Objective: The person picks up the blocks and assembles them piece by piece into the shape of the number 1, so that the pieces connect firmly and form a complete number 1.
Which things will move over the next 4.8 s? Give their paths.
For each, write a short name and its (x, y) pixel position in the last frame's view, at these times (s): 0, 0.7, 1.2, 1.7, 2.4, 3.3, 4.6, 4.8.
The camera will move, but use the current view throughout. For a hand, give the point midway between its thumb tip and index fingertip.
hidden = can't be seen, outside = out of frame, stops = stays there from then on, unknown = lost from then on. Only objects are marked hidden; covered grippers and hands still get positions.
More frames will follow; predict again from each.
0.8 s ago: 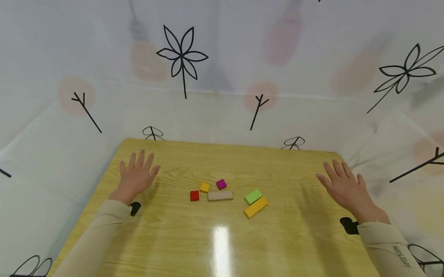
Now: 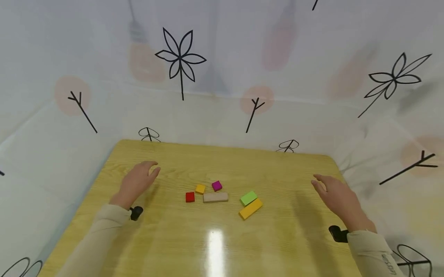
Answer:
long plain wooden block: (216, 198) (216, 198) (216, 198) (216, 198) (218, 197) (215, 205) (215, 217) (216, 219)
light green block: (248, 199) (248, 199) (248, 199) (248, 199) (249, 198) (249, 197) (243, 193) (239, 196)
left hand: (164, 167) (192, 186) (214, 197) (217, 199) (217, 200) (214, 206) (213, 217) (216, 218)
right hand: (320, 180) (299, 194) (274, 198) (265, 195) (255, 195) (255, 195) (251, 188) (246, 190)

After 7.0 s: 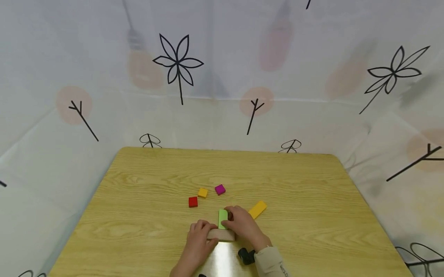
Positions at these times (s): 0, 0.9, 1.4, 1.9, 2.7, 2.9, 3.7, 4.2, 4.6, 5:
right hand: (228, 217) (228, 215) (231, 209) (234, 200) (233, 198) (236, 201) (250, 220) (256, 219) (254, 214) (252, 203)

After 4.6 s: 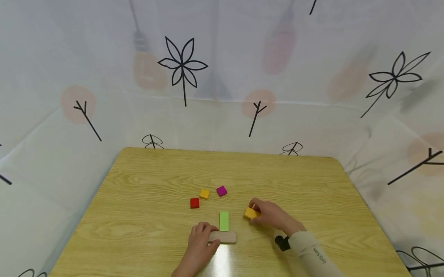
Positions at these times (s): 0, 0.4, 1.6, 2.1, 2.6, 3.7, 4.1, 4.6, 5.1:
long yellow block: (255, 215) (254, 207) (235, 206) (231, 201) (227, 197) (225, 199) stops
right hand: (256, 216) (253, 205) (238, 197) (235, 192) (232, 188) (231, 193) stops

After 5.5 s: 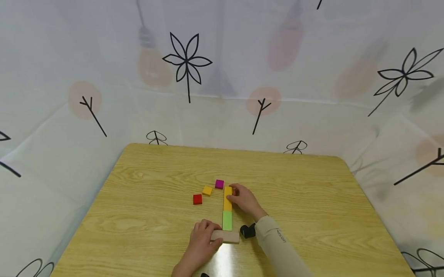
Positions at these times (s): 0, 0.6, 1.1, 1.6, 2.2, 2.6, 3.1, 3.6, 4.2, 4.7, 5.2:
small magenta block: (219, 184) (219, 184) (219, 184) (219, 184) (219, 184) (219, 184) (219, 183) (222, 178) (234, 174) (233, 174) (231, 176)
right hand: (234, 192) (235, 191) (237, 188) (236, 184) (233, 181) (229, 181) (223, 182) (224, 180) (236, 176) stops

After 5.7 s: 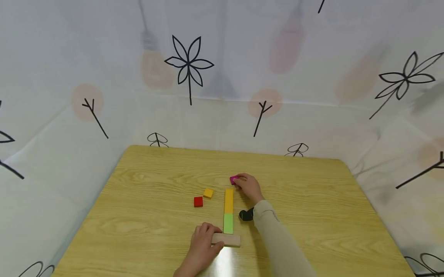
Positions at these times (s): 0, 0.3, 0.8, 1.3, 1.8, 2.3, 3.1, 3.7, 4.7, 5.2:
left hand: (229, 239) (230, 239) (230, 239) (229, 239) (230, 239) (229, 239) (230, 239) (230, 239) (230, 239) (226, 230)

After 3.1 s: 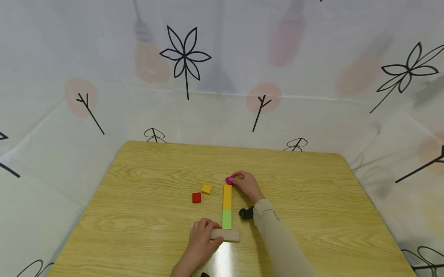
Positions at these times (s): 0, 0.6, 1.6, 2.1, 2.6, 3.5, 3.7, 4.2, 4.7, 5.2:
left hand: (229, 235) (229, 235) (228, 234) (224, 226) (215, 210) (213, 194) (213, 192) (214, 189) stops

